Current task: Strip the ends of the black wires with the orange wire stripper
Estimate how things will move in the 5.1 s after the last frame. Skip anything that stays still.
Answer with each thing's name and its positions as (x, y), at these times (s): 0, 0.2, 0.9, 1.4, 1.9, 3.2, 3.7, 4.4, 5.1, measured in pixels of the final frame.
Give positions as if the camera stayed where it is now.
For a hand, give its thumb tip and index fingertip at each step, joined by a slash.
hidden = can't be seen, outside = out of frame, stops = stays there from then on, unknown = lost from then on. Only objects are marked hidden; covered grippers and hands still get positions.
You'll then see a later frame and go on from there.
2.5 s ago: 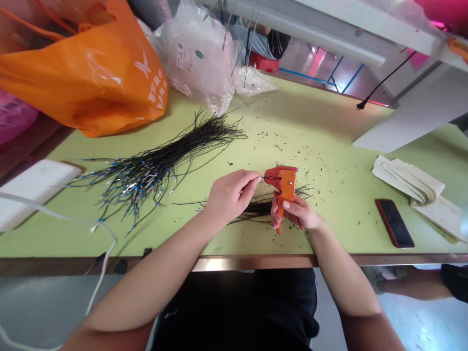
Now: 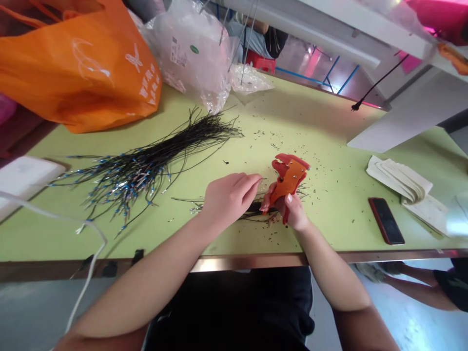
orange wire stripper: (288, 181) (279, 183) (276, 183) (278, 184) (275, 184) (283, 184) (283, 185) (283, 184) (303, 181)
thin black wire: (261, 178) (265, 180) (264, 182) (264, 182) (264, 184) (269, 189) (270, 191) (271, 191) (275, 192)
left hand: (256, 181)/(260, 181) (258, 183)/(262, 182) (257, 182)/(260, 184) (256, 184)/(260, 186) (256, 183)/(260, 187) (262, 192)/(266, 196) (264, 192)/(266, 195) (264, 192)/(268, 194) (268, 194)/(270, 196)
right hand: (286, 196)/(269, 195) (282, 198)/(262, 200) (279, 196)/(260, 202) (287, 192)/(258, 197) (280, 197)/(260, 191) (280, 198)/(267, 206) (278, 202)/(266, 214) (276, 198)/(273, 211) (278, 193)/(278, 192)

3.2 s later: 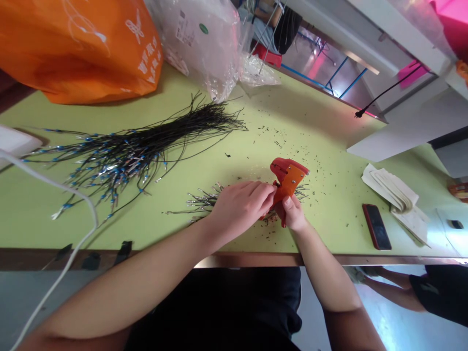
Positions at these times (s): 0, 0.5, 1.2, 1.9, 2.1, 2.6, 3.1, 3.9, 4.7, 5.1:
orange wire stripper: (287, 184) (288, 185) (289, 184) (309, 183) (309, 180) (317, 176) (337, 177) (333, 178) (348, 179) (353, 182)
thin black wire: (276, 188) (277, 190) (278, 191) (280, 192) (280, 191) (276, 190) (254, 185) (181, 134) hidden hidden
left hand: (268, 191)/(271, 195) (270, 191)/(272, 194) (271, 191)/(275, 194) (274, 193)/(276, 196) (274, 192)/(276, 194) (276, 193)/(279, 188) (252, 190)/(250, 189) (182, 136)/(179, 134) (272, 203)/(268, 197) (268, 208)/(269, 207)
right hand: (284, 198)/(269, 205) (283, 202)/(267, 213) (281, 198)/(275, 210) (284, 193)/(282, 191) (285, 188)/(283, 189) (294, 182)/(295, 180) (314, 176)/(317, 174) (313, 179)/(314, 176) (331, 178)/(330, 175) (341, 179)/(341, 178)

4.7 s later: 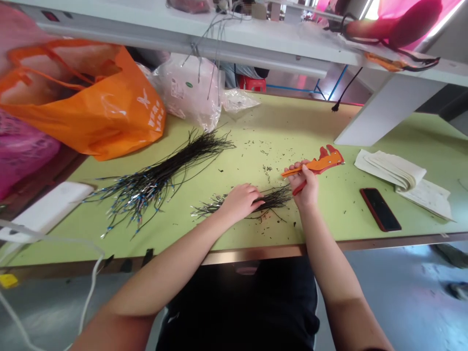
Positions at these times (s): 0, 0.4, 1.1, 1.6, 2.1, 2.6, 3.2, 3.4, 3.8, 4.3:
orange wire stripper: (318, 165) (324, 166) (322, 167) (320, 165) (281, 171) (270, 173) (284, 170) (284, 170) (282, 170) (277, 174)
thin black wire: hidden hidden (263, 205) (257, 187) (220, 172) (232, 178) (243, 182) (244, 184) (244, 183) (253, 188)
left hand: (265, 202)/(262, 198) (262, 208)/(263, 207) (261, 205)/(262, 209) (253, 190)/(257, 191) (216, 174)/(221, 177) unknown
right hand: (303, 167)/(304, 165) (314, 166)/(314, 165) (313, 166)/(313, 165) (311, 166)/(310, 165) (268, 183)/(268, 178) (260, 184)/(259, 182) (269, 179)/(270, 177) (269, 180)/(270, 178) (266, 181)/(269, 177) (260, 184)/(262, 183)

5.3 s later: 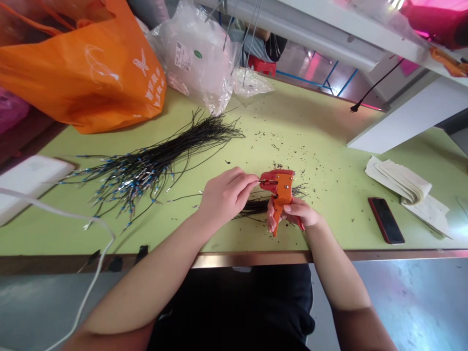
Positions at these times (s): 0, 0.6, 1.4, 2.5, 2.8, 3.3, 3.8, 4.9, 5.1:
orange wire stripper: (282, 192) (282, 191) (283, 191) (321, 175) (300, 178) (282, 183) (279, 184) (283, 185) (283, 186)
thin black wire: (260, 181) (260, 181) (259, 181) (236, 159) (258, 176) (266, 183) (269, 185) (272, 190) (272, 190)
left hand: (254, 181)/(255, 183) (254, 181)/(255, 182) (254, 180)/(255, 183) (234, 163)/(237, 166) (253, 178)/(258, 176) (257, 184)/(262, 182) (261, 188)/(264, 189) (264, 193)/(269, 195) (264, 193)/(269, 194)
right hand: (283, 208)/(271, 215) (281, 204)/(272, 213) (283, 205)/(276, 215) (320, 183)/(302, 185) (293, 189)/(281, 186) (277, 196)/(263, 199) (276, 193)/(262, 193) (276, 203)/(266, 207) (274, 202)/(267, 210)

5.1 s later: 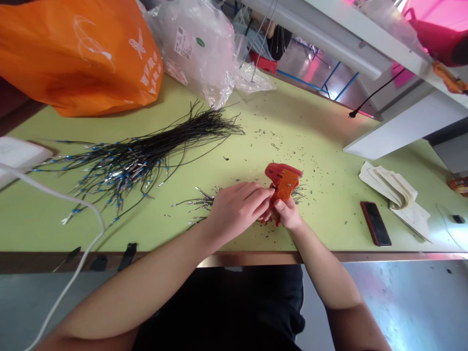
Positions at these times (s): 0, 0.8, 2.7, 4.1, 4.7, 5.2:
orange wire stripper: (284, 186) (296, 182) (333, 177) (311, 179) (305, 180) (304, 179)
thin black wire: hidden hidden hidden (246, 193) (247, 196) (275, 183)
left hand: (266, 193)/(271, 194) (267, 191)/(270, 193) (258, 202)/(257, 205) (240, 198)/(239, 195) (235, 199)/(240, 196) (271, 188)/(268, 185)
right hand: (275, 202)/(266, 210) (276, 194)/(273, 191) (318, 175)/(316, 176) (297, 186)/(291, 179) (289, 189)/(285, 185) (287, 185)/(283, 183)

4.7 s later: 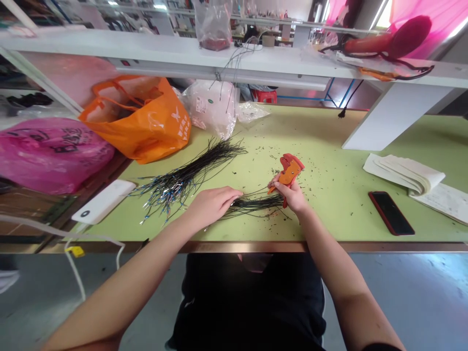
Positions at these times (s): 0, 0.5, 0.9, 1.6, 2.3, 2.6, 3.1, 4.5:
orange wire stripper: (288, 175) (289, 174) (280, 175) (270, 187) (269, 187) (268, 187) (268, 188) (270, 183)
thin black wire: (245, 194) (268, 182) (260, 180) (252, 177) (251, 177) (250, 176) (250, 176) (249, 173)
left hand: (236, 197)/(242, 196) (266, 186)/(265, 186) (256, 181)/(260, 182) (249, 178)/(251, 180) (248, 177)/(251, 180) (246, 176)/(249, 180) (246, 177)/(250, 181) (245, 175)/(249, 175)
right hand: (275, 183)/(274, 182) (275, 181)/(274, 181) (269, 183)/(268, 186) (269, 196)/(264, 205) (268, 196)/(265, 207) (265, 195)/(265, 207) (262, 196)/(265, 208) (270, 191)/(262, 201)

